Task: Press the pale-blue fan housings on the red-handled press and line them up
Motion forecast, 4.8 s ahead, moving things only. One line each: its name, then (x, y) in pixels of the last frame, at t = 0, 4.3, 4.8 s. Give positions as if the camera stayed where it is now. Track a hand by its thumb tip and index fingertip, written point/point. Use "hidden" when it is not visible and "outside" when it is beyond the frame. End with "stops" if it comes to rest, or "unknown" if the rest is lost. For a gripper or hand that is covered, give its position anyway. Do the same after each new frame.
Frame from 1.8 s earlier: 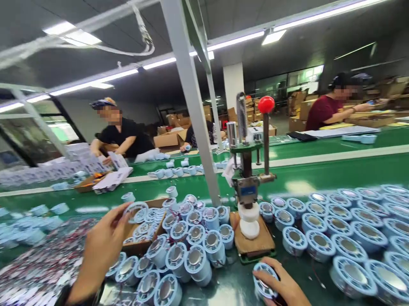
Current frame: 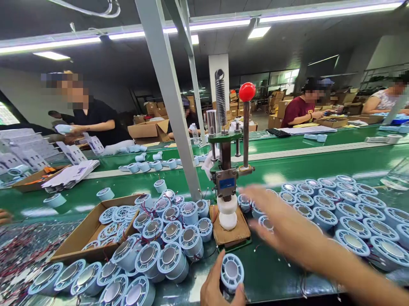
pale-blue fan housing: hidden (250, 277) (237, 277)
right hand: (254, 223)/(238, 193) (253, 287)/(247, 264) unknown

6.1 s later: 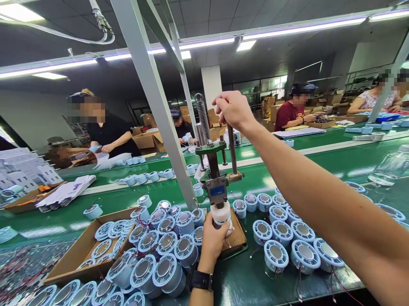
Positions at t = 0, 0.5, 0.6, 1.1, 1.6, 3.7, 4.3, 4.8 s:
red-handled press lever: (231, 140) (263, 201) (247, 160) (230, 140) stops
pale-blue fan housing: (221, 223) (221, 224) (220, 224) (239, 258) (248, 230) hidden hidden hidden
pale-blue slotted ring cover: hidden hidden hidden (239, 252) (248, 226) hidden hidden hidden
pale-blue fan housing: hidden hidden hidden hidden hidden (251, 292) (237, 295) (231, 292)
pale-blue slotted ring cover: hidden hidden hidden hidden hidden (218, 296) (236, 289) (231, 288)
left hand: (229, 222)/(223, 210) (228, 227)/(212, 209) (227, 225)/(212, 208) (239, 263)/(231, 240) (246, 241)/(246, 218) (209, 305)/(225, 285) outside/(225, 262) (229, 304)/(216, 266)
right hand: (219, 96)/(212, 104) (277, 239)/(266, 237) (255, 147)/(244, 147) (247, 196)/(236, 184) (259, 225)/(247, 222) (246, 299)/(237, 285) (238, 303)/(237, 266) (232, 304)/(233, 263)

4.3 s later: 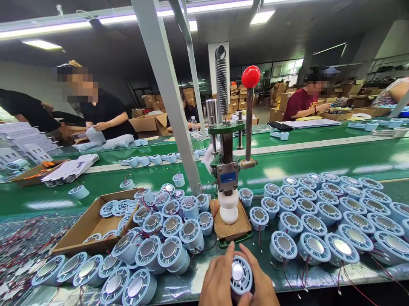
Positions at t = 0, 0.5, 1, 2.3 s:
red-handled press lever: (249, 119) (249, 119) (249, 119) (268, 132)
pale-blue fan housing: (240, 278) (233, 275) (226, 250) (227, 211)
pale-blue slotted ring cover: (239, 273) (233, 271) (226, 244) hidden
left hand: (232, 295)/(229, 247) (232, 286)/(220, 250) (232, 256)/(221, 232) (235, 211)/(214, 194)
right hand: (239, 285)/(239, 251) (233, 285)/(237, 249) (251, 165)/(241, 146) (281, 90)/(265, 81)

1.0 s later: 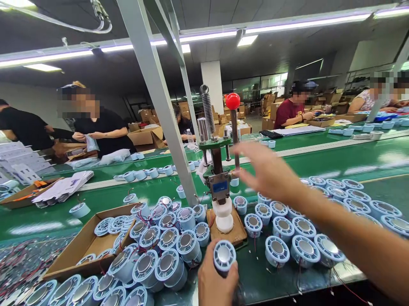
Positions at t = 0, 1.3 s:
red-handled press lever: (235, 134) (250, 147)
pale-blue fan housing: (224, 259) (224, 220)
left hand: (229, 265)/(219, 242) (231, 220)/(210, 204)
right hand: (239, 175)/(228, 159) (252, 117)/(241, 109)

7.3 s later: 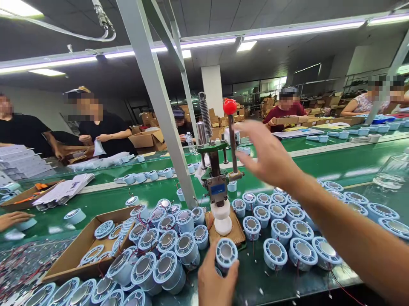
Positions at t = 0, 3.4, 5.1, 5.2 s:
pale-blue fan housing: hidden (263, 186) hidden (223, 258)
right hand: (239, 150)/(232, 127) (266, 195)/(256, 184) (251, 254)/(229, 221) (245, 173)/(233, 149)

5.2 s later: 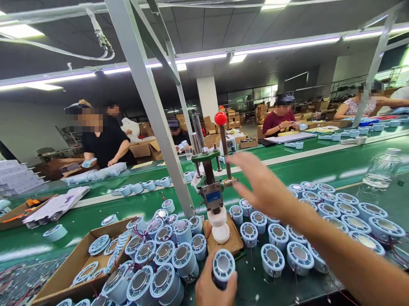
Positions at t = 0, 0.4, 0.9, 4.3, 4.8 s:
red-handled press lever: (224, 149) (225, 151) (250, 228) (230, 144) (230, 144)
pale-blue fan housing: (223, 269) (219, 228) (221, 233) hidden hidden
left hand: (228, 273)/(217, 251) (227, 225)/(219, 216) (227, 232)/(215, 216) unknown
right hand: (238, 181)/(225, 159) (213, 113)/(208, 122) (221, 153)/(217, 153) (242, 299)/(239, 262) (238, 303)/(230, 272)

